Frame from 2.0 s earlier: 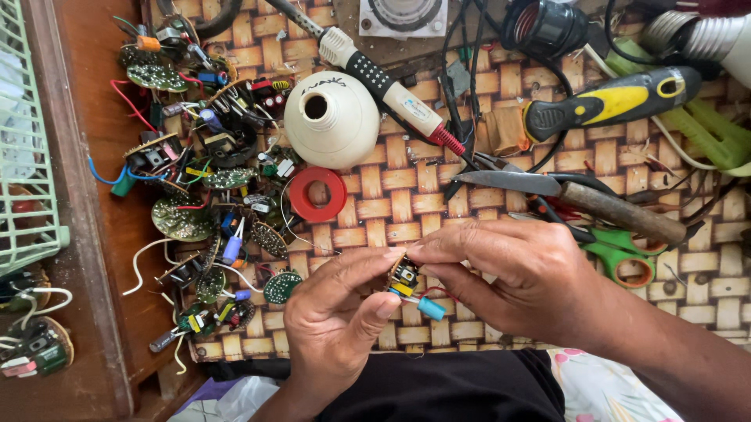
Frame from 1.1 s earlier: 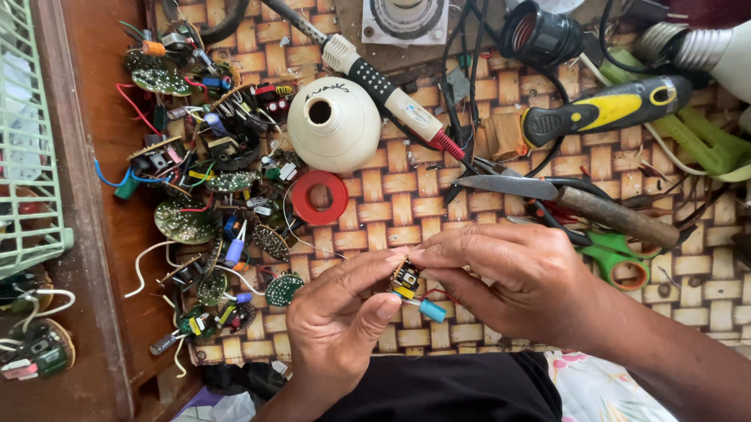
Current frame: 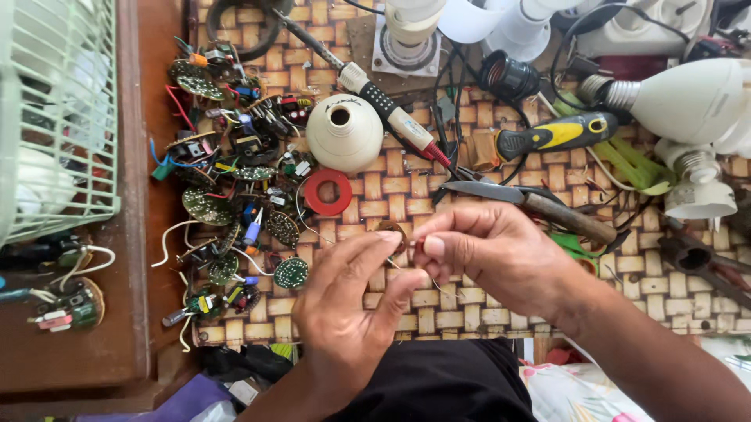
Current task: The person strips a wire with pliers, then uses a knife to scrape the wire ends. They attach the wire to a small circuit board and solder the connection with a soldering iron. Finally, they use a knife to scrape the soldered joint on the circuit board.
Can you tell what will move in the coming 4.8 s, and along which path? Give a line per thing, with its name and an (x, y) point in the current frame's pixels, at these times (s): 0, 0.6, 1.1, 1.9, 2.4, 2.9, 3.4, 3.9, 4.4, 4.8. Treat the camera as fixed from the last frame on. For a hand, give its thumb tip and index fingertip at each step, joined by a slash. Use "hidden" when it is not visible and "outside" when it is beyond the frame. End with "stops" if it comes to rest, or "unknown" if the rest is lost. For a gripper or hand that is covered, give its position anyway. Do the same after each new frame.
knife with wooden handle: (530, 202) (518, 206) (525, 200) (422, 264) (419, 264) (415, 266) (420, 269) (427, 273) (430, 269) (435, 258)
left hand: (414, 276)/(393, 240) (402, 276)/(402, 265) (403, 272)/(407, 255) (408, 271)/(405, 251) (409, 278)/(406, 256) (404, 281)/(400, 257) (407, 283)/(406, 262) (409, 281)/(417, 263) (407, 280)/(416, 258) (411, 279)/(413, 257)
right hand: (431, 248)/(416, 243) (487, 213)/(488, 208) (504, 211)/(501, 182) (432, 265)/(414, 238) (425, 264)/(410, 235) (425, 263)/(403, 234) (428, 265)/(403, 238) (431, 269)/(408, 239) (438, 270)/(414, 238) (441, 252)/(412, 231)

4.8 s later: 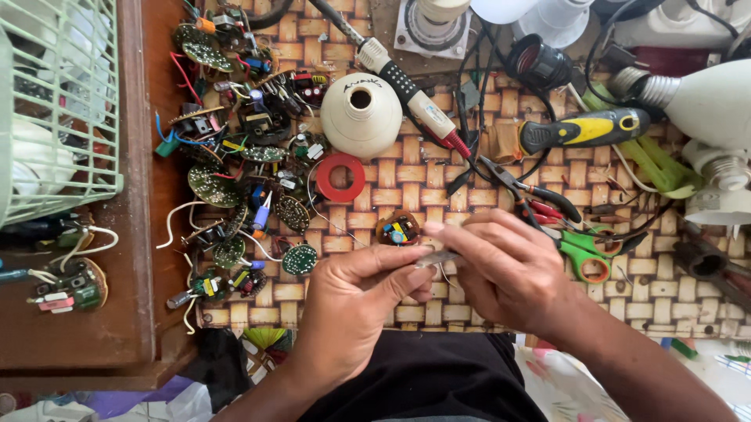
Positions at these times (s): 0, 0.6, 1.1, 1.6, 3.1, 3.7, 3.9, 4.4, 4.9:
small round circuit board with light blue capacitor: (399, 229) (399, 229) (399, 229) (399, 229) (409, 231) (426, 229) (424, 225) stops
knife with wooden handle: (455, 253) (438, 254) (437, 260) (506, 190) (548, 172) stops
left hand: (429, 273)/(432, 250) (422, 268)/(421, 243) (425, 278)/(419, 247) (414, 263)/(414, 238) (411, 242)/(406, 225) (435, 260)/(405, 211) (419, 258)/(404, 210) (415, 253)/(397, 213) (418, 255)/(398, 215)
right hand: (463, 248)/(435, 225) (446, 252)/(422, 223) (447, 255)/(425, 227) (505, 196)/(503, 159) (449, 222)/(453, 218) (450, 228)/(446, 219) (447, 223)/(449, 215) (452, 216)/(441, 198) (450, 218)/(452, 209)

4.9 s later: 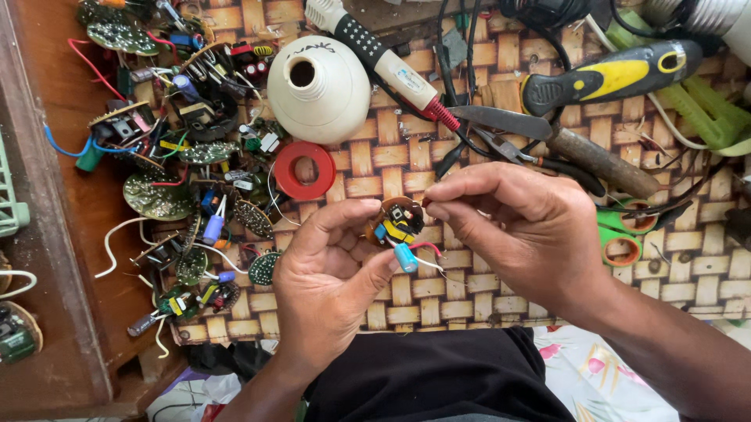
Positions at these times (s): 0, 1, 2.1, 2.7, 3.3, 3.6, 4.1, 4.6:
small round circuit board with light blue capacitor: (399, 222) (403, 229) (400, 228) (401, 234) (406, 237) stops
left hand: (399, 256)/(371, 210) (407, 265)/(380, 216) (403, 262)/(381, 207) (406, 264)/(387, 212) (410, 269)/(391, 217) (408, 271)/(389, 220) (410, 269)/(394, 220) (396, 259)/(396, 229)
right hand: (435, 208)/(435, 197) (429, 215)/(435, 214) (435, 221)/(426, 212) (435, 223)/(424, 216) (438, 226)/(429, 217) (439, 228)/(430, 219) (432, 232)/(422, 218) (429, 238)/(419, 223)

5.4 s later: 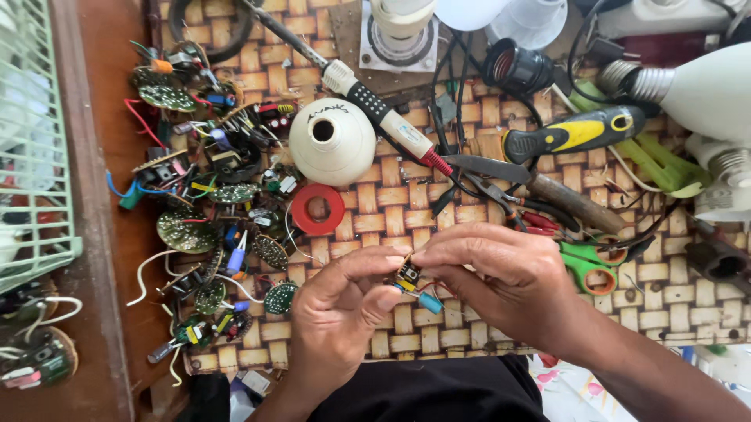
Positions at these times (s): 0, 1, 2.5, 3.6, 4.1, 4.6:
small round circuit board with light blue capacitor: (407, 275) (397, 317) (393, 284) (360, 282) (349, 285) (347, 269)
soldering iron with black and white handle: (358, 94) (358, 94) (358, 94) (358, 94) (363, 89) (490, 171)
left hand: (394, 292)/(395, 266) (402, 347)/(399, 292) (401, 299)/(394, 263) (372, 293)/(360, 261) (362, 298)/(346, 270) (358, 277)/(343, 250)
right hand: (430, 268)/(418, 262) (429, 318)/(426, 309) (412, 299)/(412, 276) (411, 156)/(401, 138) (378, 109)/(377, 82) (484, 186)/(492, 146)

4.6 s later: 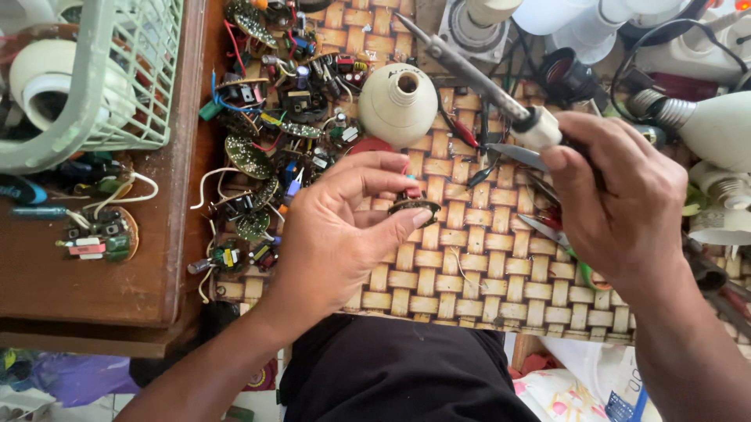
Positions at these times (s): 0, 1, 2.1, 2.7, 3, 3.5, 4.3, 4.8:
small round circuit board with light blue capacitor: (413, 207) (407, 163) stops
soldering iron with black and white handle: (556, 142) (598, 159) (579, 174) (575, 176) (575, 176) (572, 177) stops
left hand: (422, 216)/(413, 190) (419, 161)/(406, 136) (419, 167)/(410, 144) (419, 166)/(410, 144) (419, 168)/(410, 145) (422, 169)/(412, 144) (414, 169)/(409, 144) (412, 167)/(408, 141)
right hand: (551, 153)/(556, 125) (564, 176)/(594, 142) (548, 185)/(571, 162) (543, 187)/(568, 162) (540, 189)/(570, 163) (541, 192)/(569, 164) (533, 189)/(563, 164) (530, 190)/(562, 167)

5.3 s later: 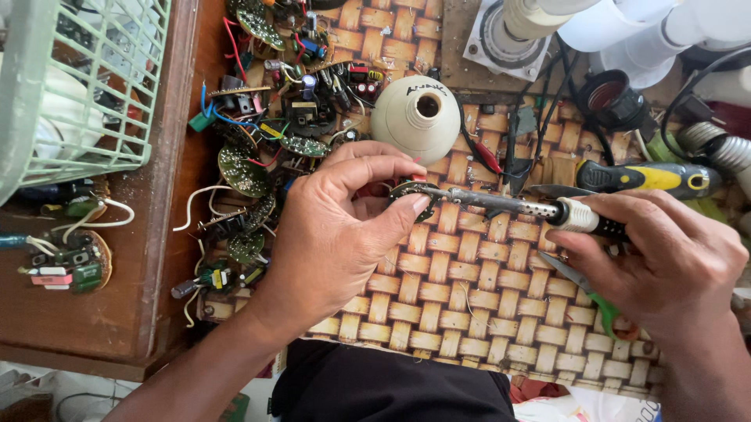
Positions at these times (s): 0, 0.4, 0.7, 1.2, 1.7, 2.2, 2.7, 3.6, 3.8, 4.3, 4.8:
small round circuit board with light blue capacitor: (413, 196) (412, 196) (412, 196) (412, 196) (405, 195) (398, 200) (396, 202) (402, 214) (403, 214) (401, 211) (375, 241)
soldering iron with black and white handle: (597, 223) (598, 224) (601, 223) (600, 222) (598, 224) (599, 225) (597, 226) (596, 226) (595, 227) (597, 230) (536, 109)
left hand: (420, 199)/(425, 174) (420, 199)/(424, 177) (419, 198)/(420, 170) (420, 198)/(420, 170) (415, 206)/(418, 178) (411, 208)/(414, 185) (409, 211)/(412, 189) (415, 219)/(413, 192) (413, 217)/(414, 191) (409, 211)/(408, 179) (384, 244)/(379, 206)
right hand: (550, 236)/(594, 207) (552, 233)/(590, 206) (555, 231)/(595, 208) (555, 231)/(597, 207) (553, 235)/(594, 208) (553, 238)/(591, 208) (552, 238)/(587, 208) (550, 237)/(586, 207) (547, 237)/(587, 207) (552, 239)/(592, 208) (538, 134)/(531, 85)

